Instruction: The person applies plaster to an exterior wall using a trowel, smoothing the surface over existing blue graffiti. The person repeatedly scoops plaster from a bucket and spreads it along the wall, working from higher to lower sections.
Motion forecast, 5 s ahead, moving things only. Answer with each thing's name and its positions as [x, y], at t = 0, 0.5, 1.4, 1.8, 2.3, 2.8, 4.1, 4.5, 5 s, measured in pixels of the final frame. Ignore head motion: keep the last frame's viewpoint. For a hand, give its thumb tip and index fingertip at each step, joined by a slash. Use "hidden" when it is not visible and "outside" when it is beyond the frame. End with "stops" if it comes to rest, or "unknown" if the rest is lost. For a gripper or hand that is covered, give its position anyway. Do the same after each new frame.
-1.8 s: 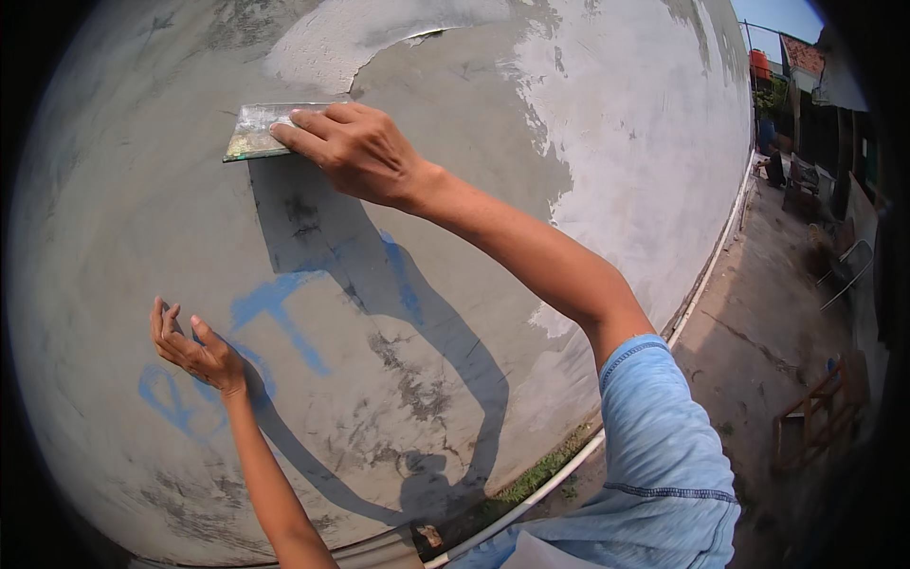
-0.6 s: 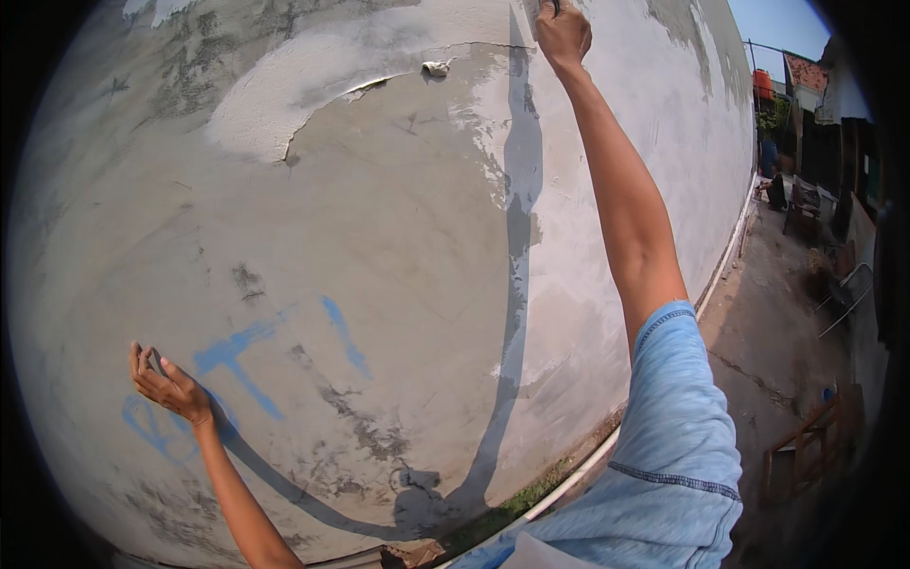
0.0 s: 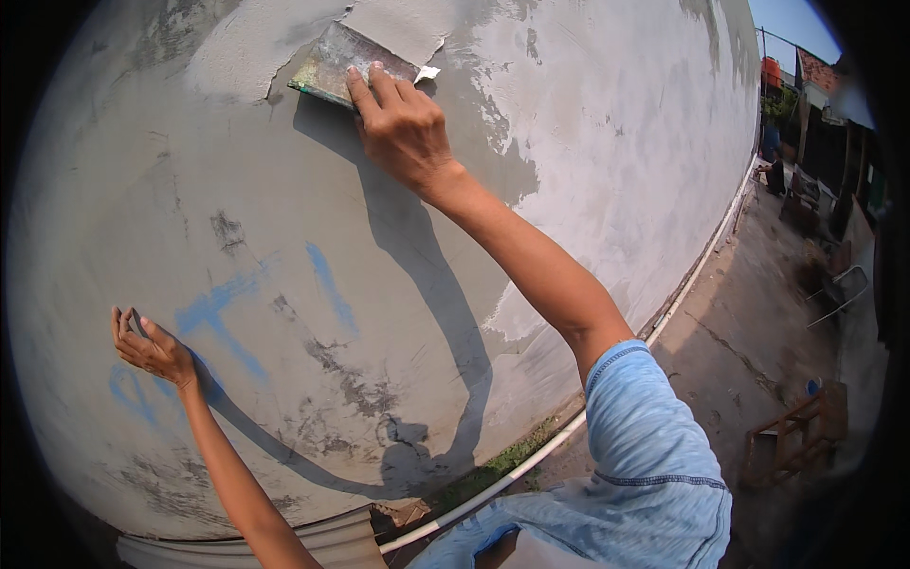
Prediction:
flat rectangular metal plastering trowel: [351, 68] [338, 241] [476, 244] [481, 144] [455, 186] [453, 194] [453, 192] [455, 192] [430, 274]
left hand: [142, 319]/[131, 307] [149, 308]/[135, 297] [162, 331]/[150, 319] [157, 333]/[145, 322] [154, 338]/[146, 331] stops
right hand: [372, 109]/[354, 78] [378, 256]/[342, 243] [488, 273]/[484, 250] [482, 184]/[487, 156] [439, 236]/[448, 215] [449, 238]/[445, 213] [454, 236]/[460, 216] [460, 231]/[456, 218] [459, 309]/[462, 290]

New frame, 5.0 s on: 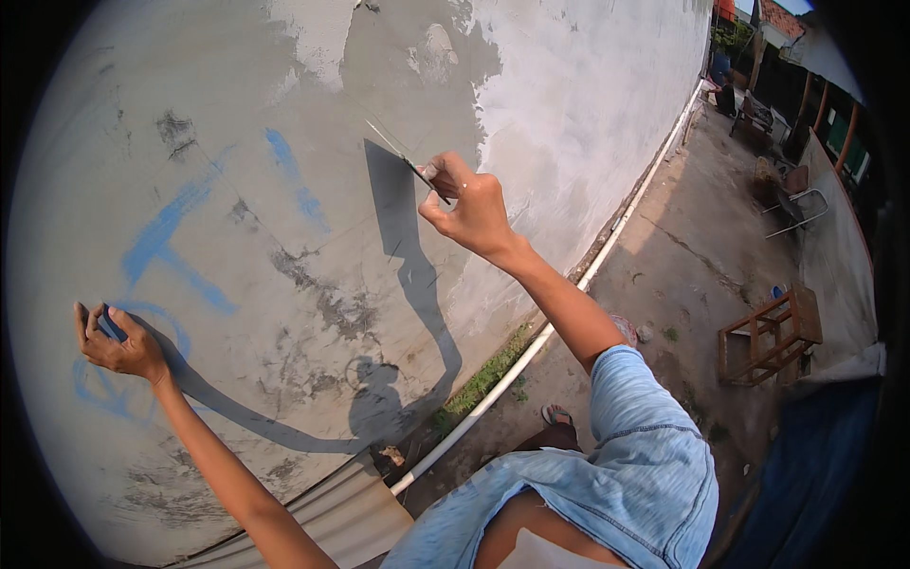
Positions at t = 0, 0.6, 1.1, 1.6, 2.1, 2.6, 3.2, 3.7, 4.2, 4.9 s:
flat rectangular metal plastering trowel: [405, 158] [540, 100] [384, 104] outside outside outside [337, 104] outside [362, 91] [341, 131]
right hand: [440, 192]/[442, 171] [538, 109]/[538, 97] [409, 121]/[396, 95] outside outside outside [382, 85]/[353, 77] outside [414, 91]/[389, 73] [388, 125]/[350, 123]

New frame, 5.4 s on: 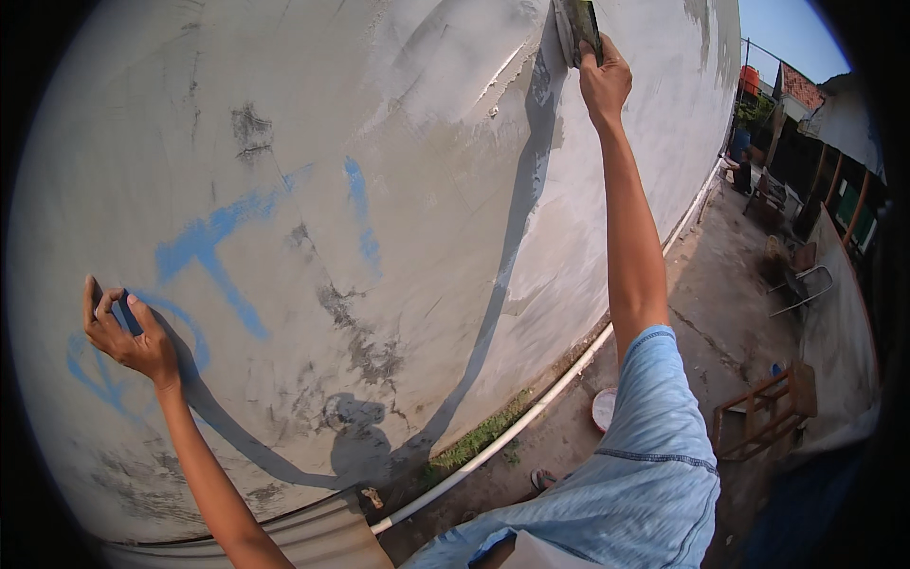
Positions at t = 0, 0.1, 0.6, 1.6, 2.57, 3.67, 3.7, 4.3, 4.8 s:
flat rectangular metal plastering trowel: [576, 28] [548, 52] [504, 155] [580, 104] [549, 114] [430, 263] [421, 280] [560, 158] [530, 240]
right hand: [588, 50]/[585, 32] [560, 80]/[557, 52] [526, 171]/[521, 152] [570, 133]/[570, 111] [559, 143]/[552, 113] [449, 293]/[439, 261] [443, 309]/[430, 280] [563, 180]/[564, 162] [532, 264]/[532, 242]

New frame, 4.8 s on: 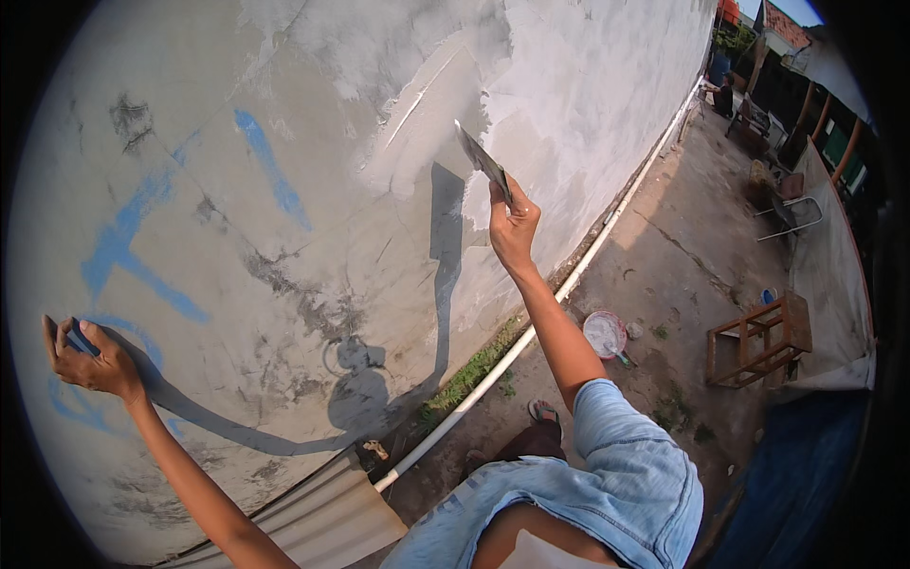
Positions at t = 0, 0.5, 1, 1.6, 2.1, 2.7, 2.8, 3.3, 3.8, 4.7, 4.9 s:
flat rectangular metal plastering trowel: [483, 162] [412, 224] [494, 124] [519, 123] [526, 135] [339, 208] [484, 101] [279, 207] [510, 48] [430, 136] [310, 266]
right hand: [489, 190]/[486, 165] [442, 249]/[429, 212] [493, 159]/[491, 128] [519, 150]/[520, 130] [518, 166]/[516, 145] [403, 213]/[378, 180] [484, 138]/[478, 116] [321, 256]/[292, 215] [500, 82]/[502, 64] [432, 173]/[434, 146] [363, 292]/[331, 267]

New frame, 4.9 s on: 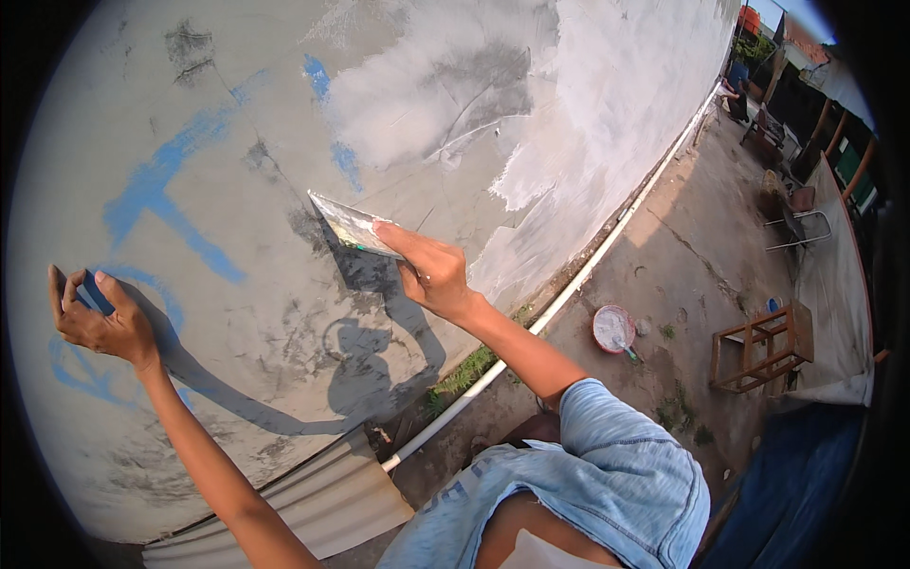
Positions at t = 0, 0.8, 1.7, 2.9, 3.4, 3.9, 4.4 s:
flat rectangular metal plastering trowel: [355, 228] [394, 263] [539, 137] [445, 235] [397, 272] [446, 222] [531, 178]
left hand: [97, 269]/[84, 266] [94, 268]/[78, 266] [92, 274]/[77, 271] [90, 272]/[73, 272] stops
right hand: [405, 258]/[379, 228] [436, 284]/[428, 260] [529, 171]/[530, 149] [467, 264]/[464, 242] [429, 296]/[407, 270] [447, 256]/[449, 222] [527, 211]/[532, 188]

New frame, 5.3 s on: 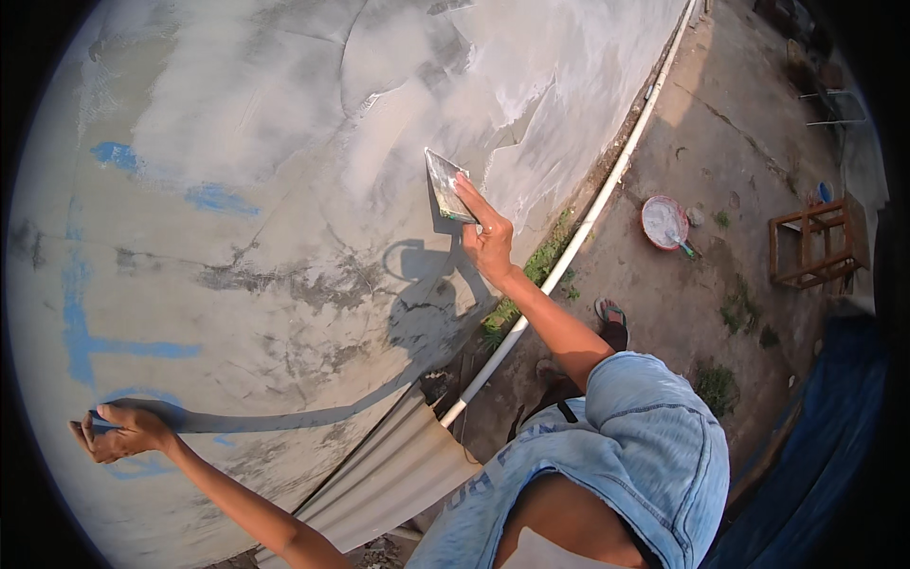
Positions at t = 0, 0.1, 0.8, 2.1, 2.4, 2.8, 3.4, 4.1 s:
flat rectangular metal plastering trowel: [449, 186] [425, 233] [312, 203] [126, 4] [140, 252] [204, 275] [345, 326] [429, 219]
left hand: [95, 402]/[85, 409] [94, 402]/[84, 410] [97, 400]/[89, 406] [101, 395]/[93, 398] [102, 389]/[92, 394] [115, 386]/[101, 391] [528, 470]/[523, 467] [458, 477]/[461, 476]
right hand: [475, 219]/[459, 183] [467, 245]/[443, 218] [354, 247]/[321, 200] [193, 59]/[136, 2] [199, 257]/[132, 249] [254, 275]/[202, 281] [392, 313]/[362, 307] [440, 258]/[452, 248]

